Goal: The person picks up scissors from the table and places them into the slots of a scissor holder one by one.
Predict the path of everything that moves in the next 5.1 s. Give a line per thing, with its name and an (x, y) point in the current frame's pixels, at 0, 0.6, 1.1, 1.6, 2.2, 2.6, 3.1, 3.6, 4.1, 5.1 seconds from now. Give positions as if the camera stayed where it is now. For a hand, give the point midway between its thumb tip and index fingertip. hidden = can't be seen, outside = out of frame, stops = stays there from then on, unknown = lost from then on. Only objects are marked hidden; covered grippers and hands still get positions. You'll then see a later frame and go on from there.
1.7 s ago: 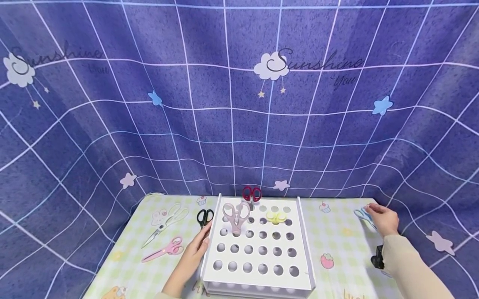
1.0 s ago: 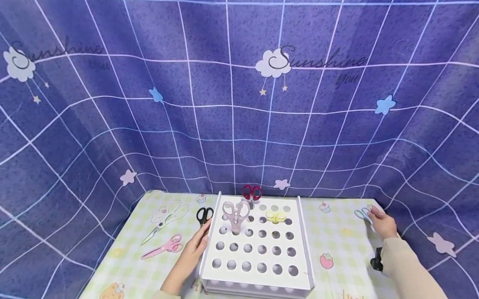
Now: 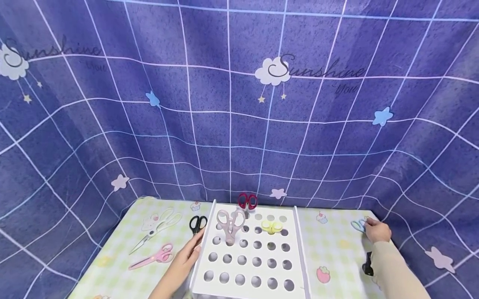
small light blue scissors: (362, 228) (360, 234) (360, 234) (363, 233) (361, 232) (357, 231) (358, 223) (352, 218) (347, 210) (320, 207)
right hand: (362, 220) (361, 224) (367, 224) (371, 225) (366, 223) (362, 223) (363, 216) (359, 210) (356, 206) (331, 202)

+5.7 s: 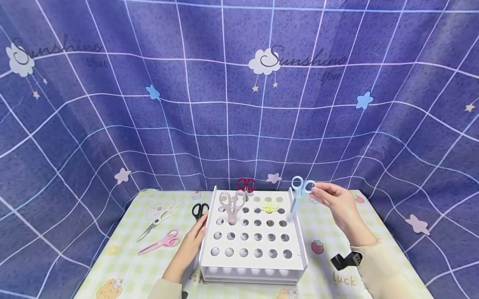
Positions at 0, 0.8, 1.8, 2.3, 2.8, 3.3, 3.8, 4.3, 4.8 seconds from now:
small light blue scissors: (299, 193) (291, 200) (286, 216) (284, 216) (283, 217) stops
right hand: (309, 188) (298, 196) (290, 212) (289, 212) (287, 213) (286, 213) (287, 213) (286, 215) (287, 218)

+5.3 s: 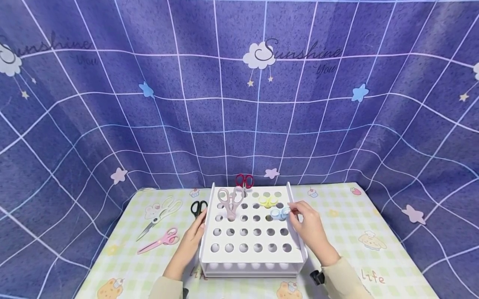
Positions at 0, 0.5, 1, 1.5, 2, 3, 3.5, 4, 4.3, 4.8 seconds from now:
left hand: (201, 216) (200, 215) (201, 215) (200, 215) (201, 215) (199, 214) (198, 216) (195, 216) (191, 216) (179, 210)
right hand: (284, 209) (286, 207) (291, 207) (294, 210) (293, 214) stops

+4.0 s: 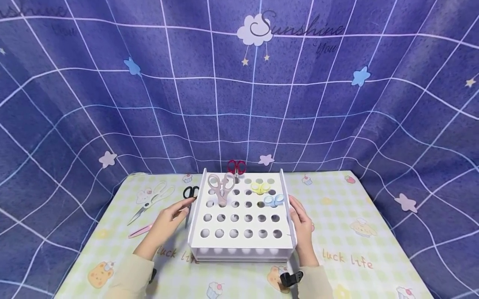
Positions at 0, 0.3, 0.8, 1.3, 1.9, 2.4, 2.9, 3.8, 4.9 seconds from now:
large white scissors: (147, 205) (147, 205) (147, 205) (147, 205) (147, 205) (159, 189) (162, 190) (170, 190) (172, 192)
left hand: (186, 204) (182, 203) (170, 197) (159, 194) (155, 195) (152, 192) (151, 190) (151, 190) (152, 194)

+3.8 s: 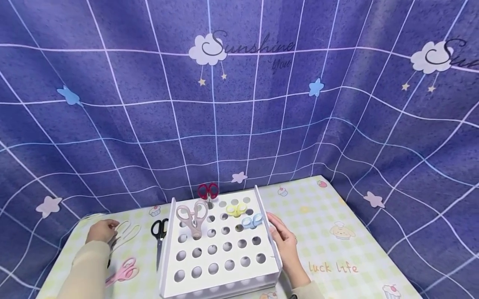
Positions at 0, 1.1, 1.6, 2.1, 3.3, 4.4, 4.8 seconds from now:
large white scissors: (117, 238) (120, 241) (117, 241) (112, 228) (73, 205) (72, 202) (76, 208)
left hand: (112, 227) (114, 232) (110, 228) (101, 215) (84, 187) (103, 172) (115, 173)

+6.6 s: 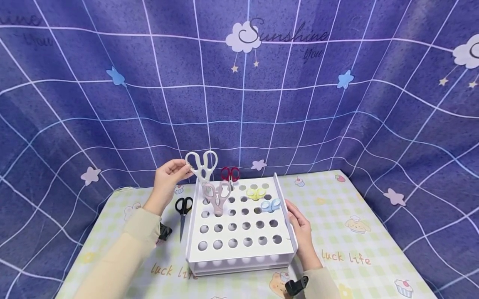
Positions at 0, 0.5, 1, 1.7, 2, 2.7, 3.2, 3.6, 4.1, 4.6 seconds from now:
large white scissors: (204, 174) (204, 179) (203, 184) (203, 185) stops
left hand: (184, 165) (184, 171) (185, 176) (184, 180) (184, 183) (185, 183) (186, 184) (186, 185) (185, 185) (181, 182)

